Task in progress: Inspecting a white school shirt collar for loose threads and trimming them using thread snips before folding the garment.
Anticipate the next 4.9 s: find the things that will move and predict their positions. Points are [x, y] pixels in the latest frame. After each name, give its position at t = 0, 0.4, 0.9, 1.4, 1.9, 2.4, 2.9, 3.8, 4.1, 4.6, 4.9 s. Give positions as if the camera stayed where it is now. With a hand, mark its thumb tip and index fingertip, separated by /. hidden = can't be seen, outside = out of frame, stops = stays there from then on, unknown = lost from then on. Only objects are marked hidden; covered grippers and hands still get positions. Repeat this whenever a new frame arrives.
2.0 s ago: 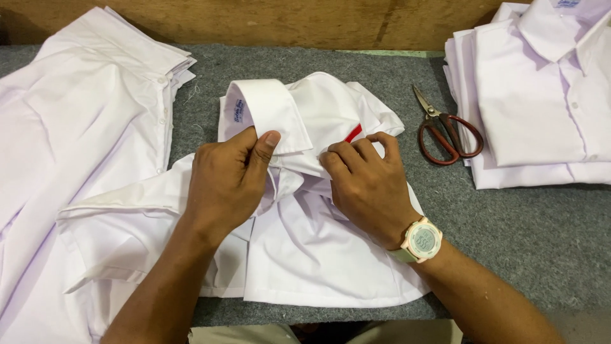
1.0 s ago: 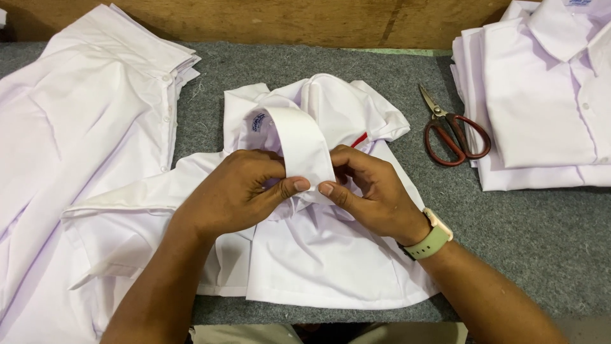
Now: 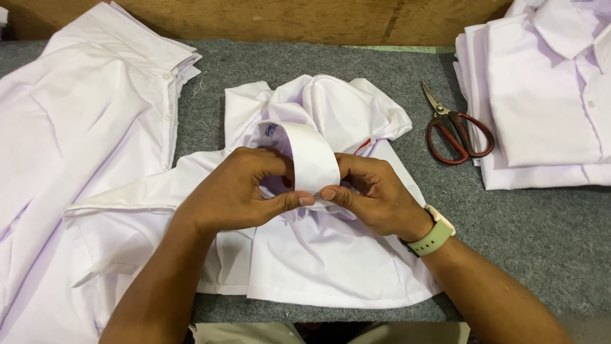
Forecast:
white school shirt with flag patch and crest: [298, 218] [298, 217] [298, 218] [294, 214] [296, 211] [291, 207] [292, 207] [292, 208] [294, 208] [295, 207] [301, 206]
left hand: [314, 200]/[292, 198] [317, 188]/[292, 201] [322, 191]/[297, 200] [303, 168]/[287, 189] [307, 159]/[295, 199] [266, 134]/[269, 172] [258, 128]/[266, 161] [268, 138]/[273, 134] [292, 146]/[294, 138] [281, 148]/[287, 140] [302, 155]/[311, 159]
right hand: [321, 190]/[324, 194] [325, 184]/[331, 196] [334, 170]/[331, 192] [325, 186]/[331, 200] [319, 186]/[326, 199] [307, 193]/[320, 202] [310, 190]/[321, 198] [331, 168]/[346, 142] [316, 173]/[329, 130] [345, 169]/[322, 140] [326, 167]/[320, 153]

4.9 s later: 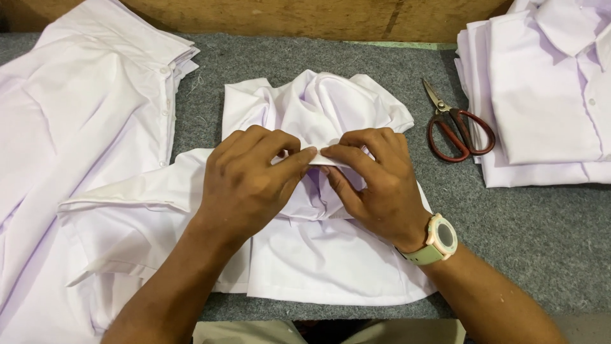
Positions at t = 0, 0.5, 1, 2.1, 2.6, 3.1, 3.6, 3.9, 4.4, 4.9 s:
left hand: [305, 152]/[314, 156] [283, 148]/[291, 141] [283, 148]/[273, 146] [269, 139]/[282, 124] [318, 196]/[330, 164] [284, 150]/[287, 139] [313, 173]/[307, 148] [311, 175]/[310, 172] [307, 178]/[308, 173] [304, 182]/[303, 181]
right hand: [329, 164]/[324, 150] [331, 155]/[325, 149] [345, 145]/[342, 136] [354, 157]/[331, 146] [361, 137]/[362, 105] [336, 168]/[331, 140] [327, 176]/[325, 164] [328, 172]/[326, 167] [326, 178]/[325, 171] [307, 194]/[319, 181]

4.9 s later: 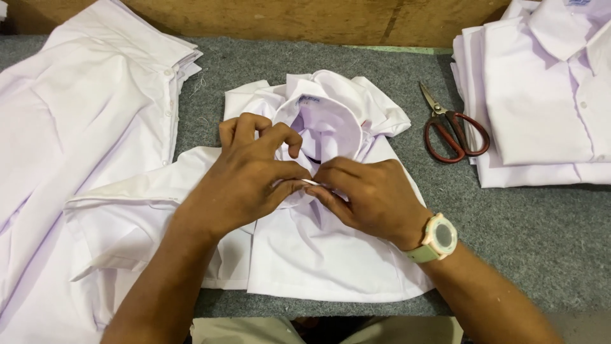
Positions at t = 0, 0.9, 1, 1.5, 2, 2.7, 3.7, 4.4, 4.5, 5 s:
white school shirt with flag patch and crest: [301, 210] [292, 201] [292, 201] [301, 201] [303, 203] [305, 201] [303, 202] stops
left hand: [304, 180]/[303, 179] [281, 147]/[261, 98] [282, 137]/[260, 94] [301, 145]/[307, 141] [302, 132]/[298, 146] [303, 145]/[310, 138] [287, 144]/[305, 138] [308, 167]/[313, 142] [316, 165]/[312, 155] [275, 132]/[272, 125]
right hand: [308, 191]/[319, 179] [311, 196]/[325, 193] [309, 201]/[321, 197] [327, 156]/[334, 128] [332, 145]/[344, 143] [341, 151]/[349, 150] [340, 155]/[350, 162] [336, 150]/[339, 136] [326, 156]/[329, 147] [344, 138]/[352, 136]

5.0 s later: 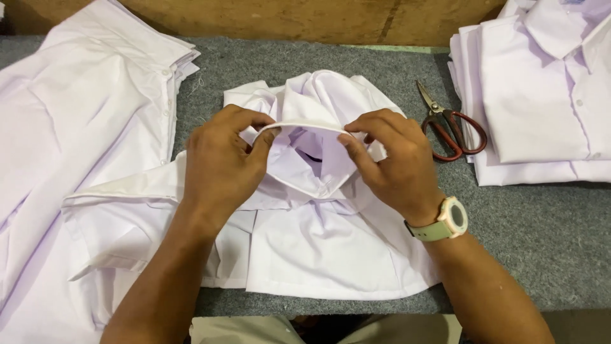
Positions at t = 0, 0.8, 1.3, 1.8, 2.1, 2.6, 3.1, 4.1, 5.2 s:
white school shirt with flag patch and crest: [298, 201] [289, 197] [307, 200] [296, 191] [294, 182] [290, 178] [279, 192] [282, 190] [297, 186]
left hand: [273, 131]/[271, 123] [231, 91]/[222, 80] [319, 147]/[306, 127] [259, 109]/[243, 144] [214, 84]/[207, 121] [148, 60]/[160, 88] [130, 55]/[146, 76] [159, 54]/[140, 36] [212, 86]/[208, 52]
right hand: [342, 136]/[350, 134] [309, 163]/[332, 139] [335, 153]/[330, 139] [357, 137]/[341, 117] [374, 141]/[350, 117] [399, 152]/[390, 123] [456, 296]/[427, 309] [476, 221]/[471, 205] [412, 312]/[400, 281]

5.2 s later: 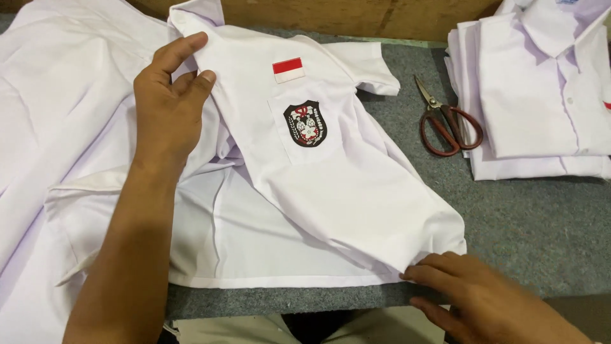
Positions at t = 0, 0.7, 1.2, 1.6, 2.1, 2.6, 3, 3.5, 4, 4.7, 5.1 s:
left hand: [209, 75]/[206, 37] [197, 71]/[188, 26] [204, 83]/[190, 22] [195, 104]/[195, 18] [225, 102]/[246, 58] [274, 120]/[268, 68] [268, 118]/[267, 68] [264, 115]/[228, 48] [258, 144]/[260, 94] [254, 113]/[253, 74] [226, 108]/[221, 99]
right hand: [414, 305]/[402, 275] outside [433, 159]/[430, 150] [386, 69]/[383, 63] [396, 297]/[388, 270] [407, 297]/[398, 252] [434, 282]/[422, 288] [435, 117]/[433, 102] [408, 58]/[408, 73] [413, 31]/[424, 14] [275, 21]/[270, 1]

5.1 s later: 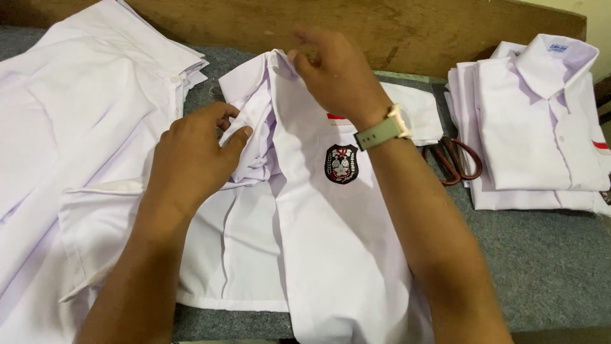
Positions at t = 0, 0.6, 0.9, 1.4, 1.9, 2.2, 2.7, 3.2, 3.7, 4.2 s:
left hand: [244, 131]/[238, 122] [213, 170]/[213, 171] [139, 233]/[160, 227] [193, 330]/[239, 290] outside/[297, 336] [288, 142]/[281, 106] [286, 139]/[285, 116] [293, 137]/[298, 131] [297, 142]/[294, 129] [293, 144]/[293, 133]
right hand: [296, 55]/[290, 37] [290, 33]/[305, 44] [292, 46]/[305, 51] [291, 60]/[304, 65] [297, 66]/[307, 57] [315, 92]/[318, 98] [311, 123]/[309, 128] [315, 128]/[316, 132] [320, 132]/[318, 123] [308, 144]/[302, 125]

